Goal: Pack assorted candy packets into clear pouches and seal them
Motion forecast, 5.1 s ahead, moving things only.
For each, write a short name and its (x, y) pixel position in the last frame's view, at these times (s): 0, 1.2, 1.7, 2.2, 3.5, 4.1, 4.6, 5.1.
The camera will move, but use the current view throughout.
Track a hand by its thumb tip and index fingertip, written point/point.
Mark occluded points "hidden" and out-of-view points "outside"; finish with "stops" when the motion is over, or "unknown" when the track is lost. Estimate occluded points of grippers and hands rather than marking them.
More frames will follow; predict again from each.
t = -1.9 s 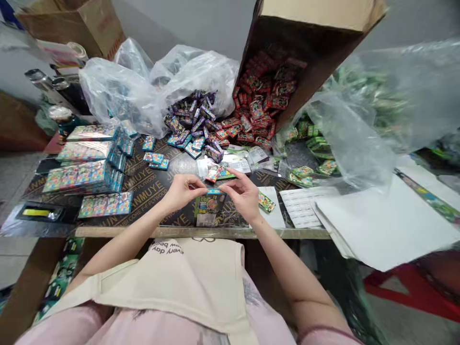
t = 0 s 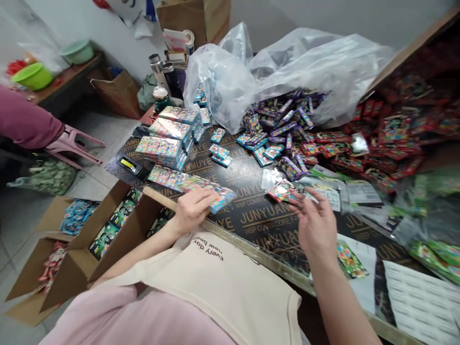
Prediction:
clear pouch with printed card: (208, 193) (167, 177) stops
clear pouch with printed card: (316, 196) (271, 187) (259, 213) (256, 212) (265, 218) (252, 222) (266, 224) (238, 208)
left hand: (208, 204)/(221, 200) (277, 206)/(274, 184) (275, 216)/(286, 210) unknown
right hand: (306, 196)/(307, 189) (285, 207)/(274, 198) (279, 207)/(288, 207) (282, 202)/(286, 183) unknown

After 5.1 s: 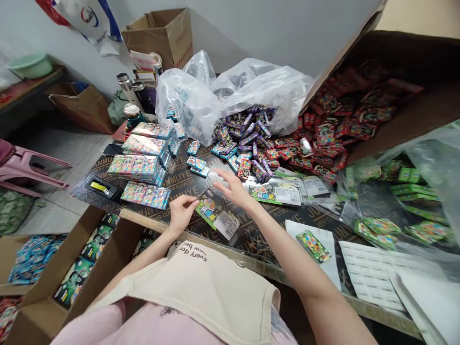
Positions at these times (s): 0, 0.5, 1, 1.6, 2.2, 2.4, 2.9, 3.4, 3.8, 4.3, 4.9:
clear pouch with printed card: (218, 218) (213, 222) (213, 222) (221, 216) (216, 210) (208, 210) (205, 210) (205, 210) (210, 210) (216, 208) (212, 214)
blue candy packet: (199, 170) (210, 183) (246, 217) (246, 224) hidden hidden hidden hidden hidden hidden hidden
purple candy packet: hidden hidden hidden hidden (261, 168) (269, 166) (249, 194) (248, 204) (250, 214) (239, 211) hidden
purple candy packet: hidden hidden hidden hidden (256, 172) (261, 169) (243, 191) (244, 190) (239, 196) stops
red candy packet: (244, 169) (244, 169) (244, 169) (244, 169) (244, 169) (244, 169) (244, 169) (244, 169) (244, 169) (244, 169) (232, 175)
left hand: (199, 203)/(198, 203) (205, 189)/(208, 193) (233, 224)/(239, 209) (222, 229)/(238, 200) (217, 223)/(230, 194) (214, 222)/(224, 197) (248, 191)/(241, 190) (253, 197)/(244, 195) (216, 224)/(225, 194) (220, 222)/(223, 187) (229, 204)/(224, 192)
right hand: (215, 184)/(211, 172) (212, 190)/(216, 172) (250, 231)/(252, 207) (249, 237)/(252, 214) (256, 178)/(264, 164) (264, 173)/(273, 161) (248, 203)/(253, 192) (245, 213)/(258, 187) (247, 224)/(254, 203) (235, 228)/(245, 198) (230, 186)/(237, 161)

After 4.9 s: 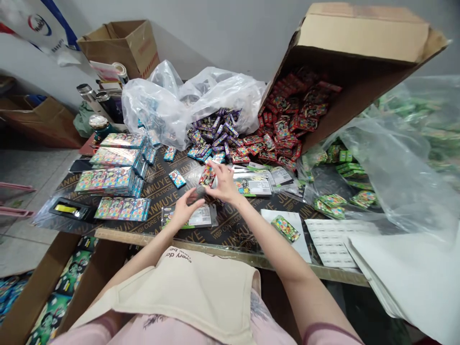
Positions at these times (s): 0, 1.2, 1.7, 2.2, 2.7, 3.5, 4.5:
clear pouch with printed card: (190, 217) (201, 216) (195, 217) (188, 219) stops
red candy packet: (207, 175) (222, 217) hidden hidden hidden hidden hidden
green candy packet: (332, 200) (332, 200) (337, 200) (239, 207) (222, 202) (231, 215) (224, 217)
left hand: (205, 204)/(201, 193) (204, 228)/(206, 196) (202, 225)/(206, 199) (230, 212)/(228, 205) (219, 207)/(215, 204) (203, 234)/(207, 202) (199, 232)/(204, 200)
right hand: (205, 186)/(208, 162) (218, 234)/(226, 200) (319, 198)/(346, 189) (248, 205)/(230, 207) (225, 217)/(237, 196) (230, 224)/(239, 197) (224, 228)/(228, 205)

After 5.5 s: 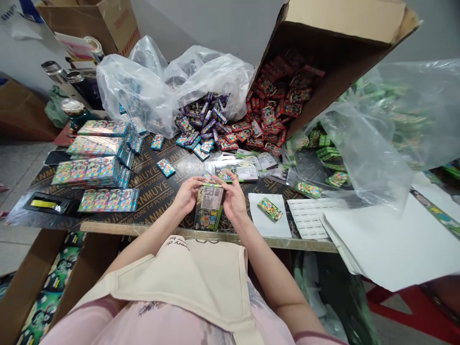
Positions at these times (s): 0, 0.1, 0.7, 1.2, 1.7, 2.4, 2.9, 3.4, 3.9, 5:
clear pouch with printed card: (209, 206) (210, 207) (211, 207) (215, 209) (215, 209) (210, 210) (209, 210) (205, 191) (206, 200) (198, 209)
left hand: (202, 184)/(203, 182) (204, 185)/(205, 182) (210, 188)/(208, 190) (213, 191)/(220, 192) (212, 190)/(219, 192) (207, 192)/(208, 193) (211, 196)/(208, 190) (188, 183)/(179, 173) (208, 194)/(207, 171) (201, 192)/(204, 190)
right hand: (222, 183)/(226, 172) (220, 185)/(224, 178) (221, 185)/(221, 188) (275, 190)/(272, 187) (280, 195)/(277, 196) (210, 187)/(216, 189) (213, 182)/(216, 178) (222, 198)/(223, 188) (262, 184)/(263, 176) (241, 177)/(248, 168)

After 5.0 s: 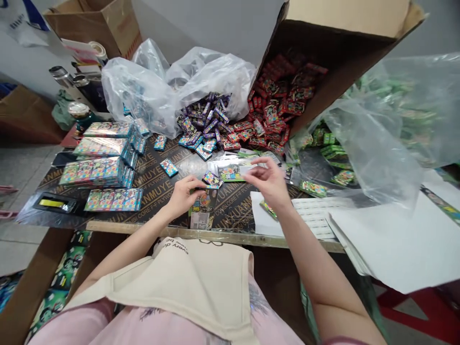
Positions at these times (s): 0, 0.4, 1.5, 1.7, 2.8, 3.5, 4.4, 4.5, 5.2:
clear pouch with printed card: (201, 207) (200, 207) (114, 200) stops
white sticker backing sheet: (267, 216) (267, 216) (267, 216) (267, 216) (265, 214) (281, 236) (253, 220) (250, 221) (265, 216)
left hand: (204, 190)/(208, 189) (203, 194)/(201, 190) (134, 209)/(137, 200) (137, 210)/(136, 202) (254, 215)/(247, 202) (268, 221)/(265, 229) (242, 198)/(238, 201) (242, 198)/(239, 202) (243, 194)/(239, 197)
right hand: (245, 175)/(252, 167) (200, 184)/(201, 170) (214, 184)/(215, 184) (219, 187)/(218, 187) (263, 207)/(281, 196) (284, 206)/(278, 209) (258, 200)/(264, 207) (260, 199)/(264, 207) (289, 192)/(295, 185)

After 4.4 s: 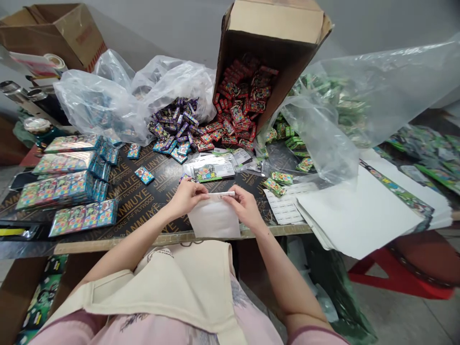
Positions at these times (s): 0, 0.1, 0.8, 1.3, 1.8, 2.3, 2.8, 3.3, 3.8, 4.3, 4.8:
clear pouch with printed card: (213, 171) (213, 171) (213, 171) (213, 171) (207, 172) (177, 174) (178, 194) (177, 202) (186, 194) (185, 202) (180, 204)
purple candy packet: (186, 180) (186, 180) (186, 180) (186, 180) (177, 171) (171, 168) stops
green candy packet: (274, 187) (274, 187) (257, 190) (244, 193) (241, 194) stops
white sticker backing sheet: (214, 216) (212, 217) (232, 209) (243, 211) (238, 207) stops
left hand: (209, 196)/(207, 200) (209, 196)/(207, 200) (215, 192)/(211, 195) (229, 194)/(230, 197) (184, 182)/(187, 171) (181, 177)/(180, 168) (181, 202)/(190, 183) (177, 190)/(183, 194) (181, 199)/(179, 201) (176, 178)/(183, 186) (177, 188)/(179, 184)
right hand: (223, 196)/(229, 201) (223, 195)/(229, 202) (256, 185)/(261, 177) (244, 197)/(249, 191) (216, 180)/(209, 167) (193, 185)/(188, 176) (182, 189)/(189, 185) (187, 186)/(188, 173) (187, 207)/(187, 195) (206, 177)/(198, 181) (189, 187)/(189, 184)

